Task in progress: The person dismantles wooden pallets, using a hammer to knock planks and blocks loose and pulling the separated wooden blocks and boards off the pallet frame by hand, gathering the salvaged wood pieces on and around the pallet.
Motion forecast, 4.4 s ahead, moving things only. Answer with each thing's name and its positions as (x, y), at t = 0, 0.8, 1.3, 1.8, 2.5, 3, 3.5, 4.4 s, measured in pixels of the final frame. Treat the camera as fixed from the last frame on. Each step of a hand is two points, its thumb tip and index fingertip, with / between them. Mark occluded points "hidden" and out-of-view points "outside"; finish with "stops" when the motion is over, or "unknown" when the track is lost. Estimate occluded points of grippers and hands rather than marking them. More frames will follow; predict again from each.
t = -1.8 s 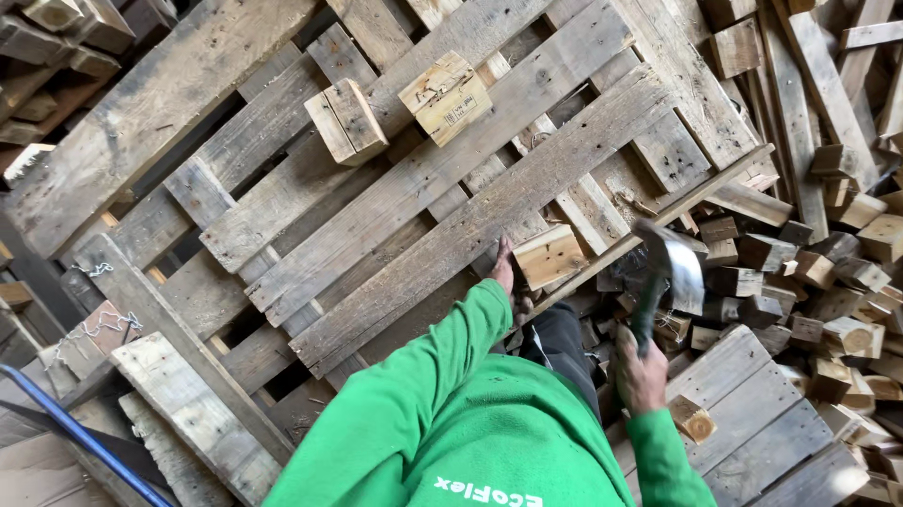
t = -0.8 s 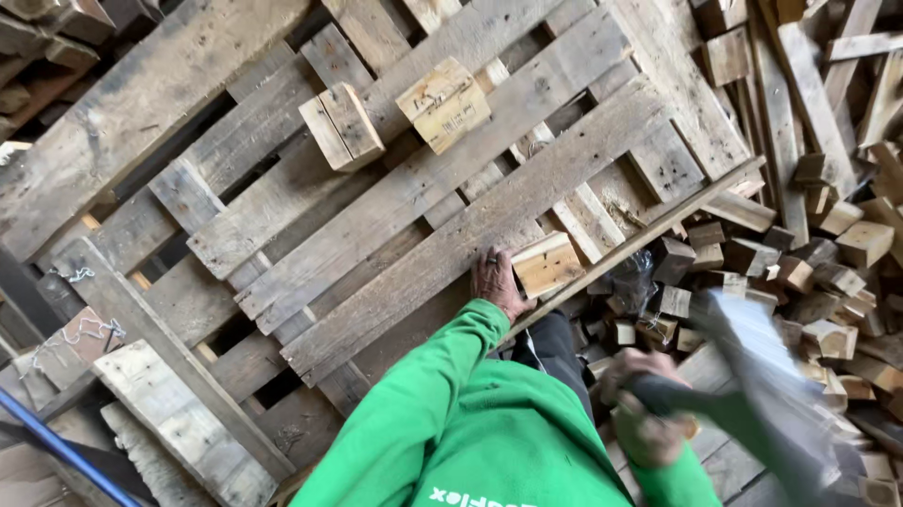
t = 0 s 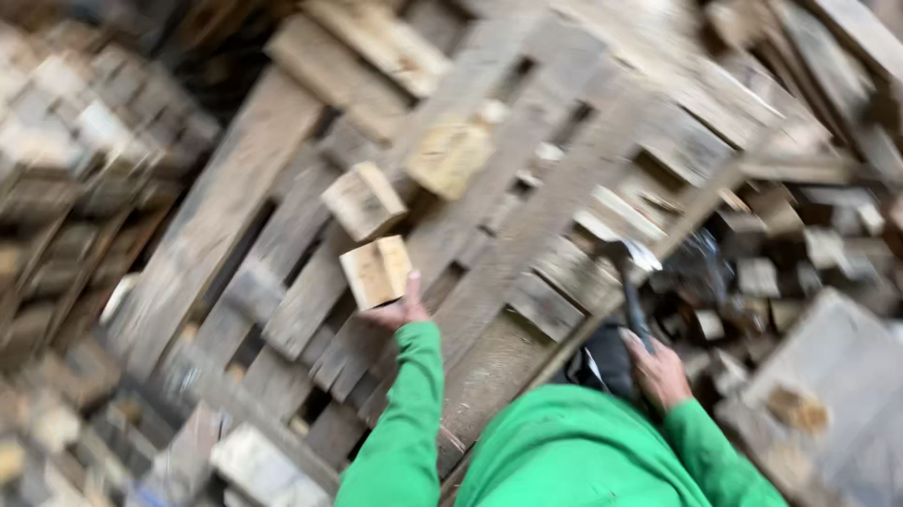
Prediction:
claw hammer: (631, 296) (616, 275) stops
rough brown-faced wooden block: hidden hidden hidden hidden outside (885, 388) (850, 420) (831, 413)
pale knotted wooden block: hidden hidden hidden outside outside outside outside (878, 407)
left hand: (407, 264)/(344, 288) (594, 323)/(588, 281) (682, 386)/(686, 360) (745, 380)/(739, 365) (808, 402)/(832, 385) (885, 400)/(864, 365) (827, 425)/(864, 406) (792, 408)/(837, 388)
right hand: (623, 331)/(619, 342) (593, 352)/(614, 325) (691, 355)/(676, 343) (811, 389)/(810, 379) outside outside outside (864, 410)/(882, 405)

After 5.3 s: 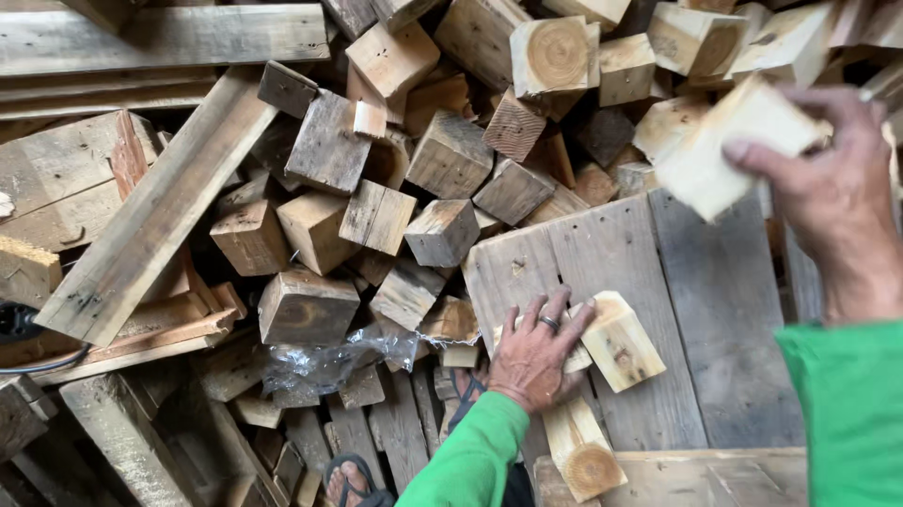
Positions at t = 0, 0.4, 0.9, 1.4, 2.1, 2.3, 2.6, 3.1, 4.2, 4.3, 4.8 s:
rough brown-faced wooden block: (562, 352) (565, 342) (532, 437) outside outside outside stops
pale knotted wooden block: (619, 341) (620, 340) (599, 430) outside outside stops
pale yellow wooden block: (734, 148) (660, 291) (636, 371) outside outside outside outside outside outside outside outside
left hand: (588, 373)/(592, 295) (575, 384)/(534, 292) (545, 465)/(506, 390) outside outside outside outside outside outside outside outside
right hand: (714, 147)/(778, 79) (630, 288)/(688, 237) (621, 371)/(665, 313) outside outside outside outside outside unknown

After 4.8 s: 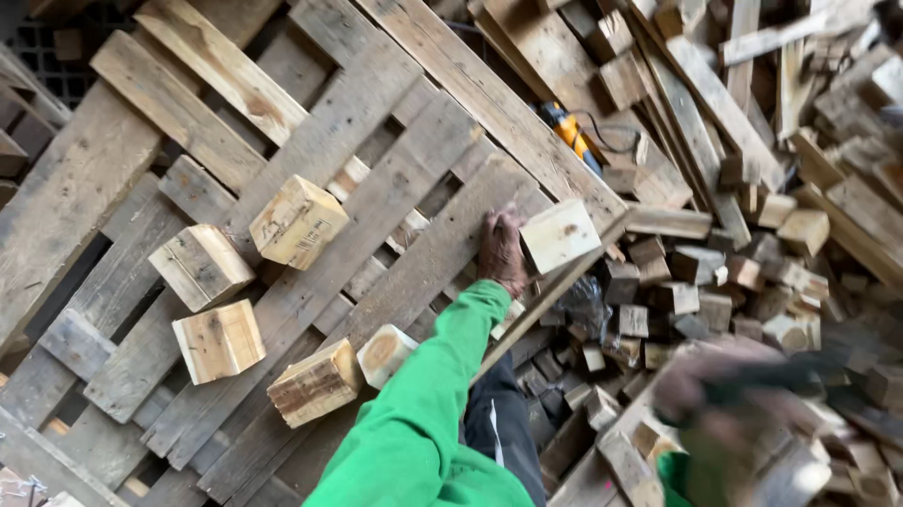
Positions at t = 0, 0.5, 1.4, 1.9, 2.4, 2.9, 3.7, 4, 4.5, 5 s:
claw hammer: (790, 373) (773, 346) (590, 308) (630, 318) (525, 301) (536, 332) (662, 316) outside (863, 471) (861, 445)
pale knotted wooden block: (387, 355) (387, 355) (387, 355) (387, 355) (387, 355) (387, 355) (557, 224) (566, 230) stops
pale yellow wooden block: (559, 235) (563, 234) (564, 232) (549, 241) (268, 266) (281, 332) stops
left hand: (550, 273)/(525, 207) (558, 274)/(525, 205) (560, 263)/(530, 200) (511, 228)/(547, 263) (295, 303)/(224, 291) (354, 365)/(310, 319) (561, 264)/(519, 205) (565, 274)/(532, 209) (566, 275)/(522, 202) (567, 271)/(532, 202)
right hand: (723, 372)/(679, 370) (706, 375)/(665, 393) (584, 358)/(578, 381) (606, 364)/(590, 388) (520, 348)/(516, 372) (530, 374)/(529, 399) (644, 371)/(623, 389) (672, 447)/(660, 426) (840, 442)/(769, 431) (813, 411)/(757, 405)

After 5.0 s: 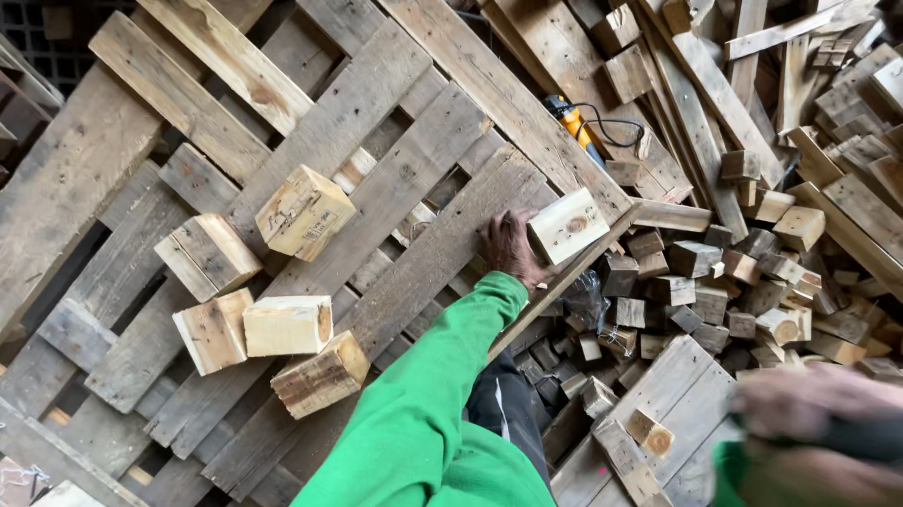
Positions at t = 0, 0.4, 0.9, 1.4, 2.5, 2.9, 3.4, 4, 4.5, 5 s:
claw hammer: (854, 437) (637, 275) (608, 296) (606, 295) (597, 305) (610, 266) (586, 295) (575, 297) (684, 341) (782, 388)
pale knotted wooden block: (567, 227) (566, 228) (562, 227) (562, 232) (571, 230) (569, 225) (472, 220) (490, 221) (555, 244) (559, 244)
left hand: (569, 265)/(536, 196) (564, 271)/(529, 198) (569, 267)/(538, 200) (568, 268)/(537, 198) (572, 263)/(538, 210) (567, 261)/(533, 210) (508, 275)/(461, 250) (467, 239)/(495, 184) (550, 279)/(533, 219) (551, 274)/(533, 219)
right hand: (809, 404)/(755, 398) (645, 343)/(629, 348) (619, 350)/(611, 372) (630, 337)/(626, 339) (599, 362)/(600, 364) (607, 332)/(590, 344) (577, 333)/(573, 360) (567, 344)/(560, 368) (622, 370)/(611, 381) (660, 386)/(642, 386)

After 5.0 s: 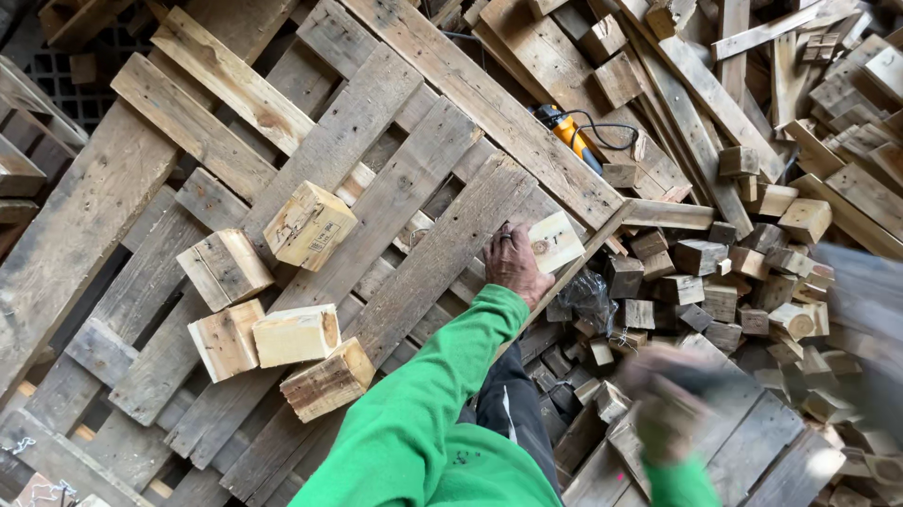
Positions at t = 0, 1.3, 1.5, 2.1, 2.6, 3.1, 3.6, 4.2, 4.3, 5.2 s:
claw hammer: (776, 366) (585, 300) (659, 288) (601, 300) (458, 317) (443, 312) (478, 330) (571, 370) (553, 368) (710, 449)
rough brown-faced wooden block: (327, 380) (327, 380) (327, 380) (327, 380) (327, 380) (327, 380) (355, 365) (461, 305) (465, 302) (495, 307)
pale knotted wooden block: (553, 242) (538, 247) (546, 245) (546, 233) (171, 290) (156, 332) stops
left hand: (549, 272)/(526, 219) (506, 218)/(560, 260) (498, 220)/(552, 246) (502, 215)/(530, 231) (195, 314)/(154, 313) (181, 331)/(162, 343) (360, 397)/(325, 351) (454, 333)/(449, 307) (460, 332)/(449, 302) (498, 343)/(458, 294)
right hand: (656, 372)/(640, 375) (600, 346)/(605, 344) (630, 351)/(625, 364) (592, 341)/(586, 330) (487, 346)/(497, 370) (467, 335)/(481, 359) (493, 373)/(497, 393) (546, 409)/(549, 412) (534, 414)/(536, 414) (665, 451)/(629, 458)

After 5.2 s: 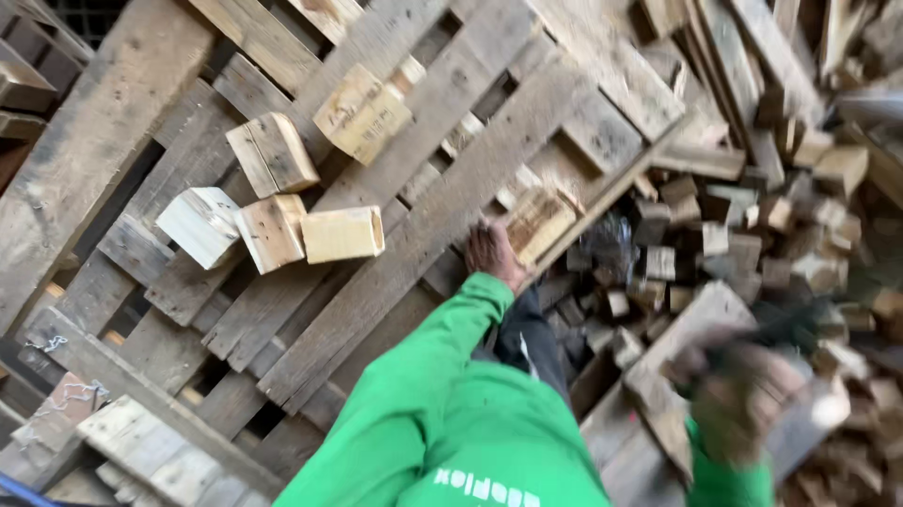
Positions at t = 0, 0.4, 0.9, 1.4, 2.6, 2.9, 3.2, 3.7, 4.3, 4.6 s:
claw hammer: (804, 317) (594, 271) (583, 271) (501, 220) (455, 210) (463, 232) (464, 247) (464, 247) hidden hidden
rough brown-faced wooden block: (539, 225) (540, 224) (497, 221) (183, 149) (252, 125) (234, 149) (234, 149) hidden hidden hidden
left hand: (537, 265)/(502, 210) (541, 268)/(505, 217) (471, 229)/(486, 228) (229, 180)/(144, 170) (262, 148)/(206, 100) (307, 188)/(255, 152) (525, 365)/(540, 350) (515, 386)/(518, 367) (607, 338)/(601, 327) (602, 306)/(592, 297)
right hand: (731, 344)/(686, 357) (597, 324)/(594, 340) (579, 307)/(575, 334) (516, 267)/(526, 281) (471, 273)/(494, 264) (475, 290)/(494, 280) (542, 311)/(542, 304) (579, 376)/(569, 378) (646, 293)/(671, 295) (637, 292)/(665, 287)

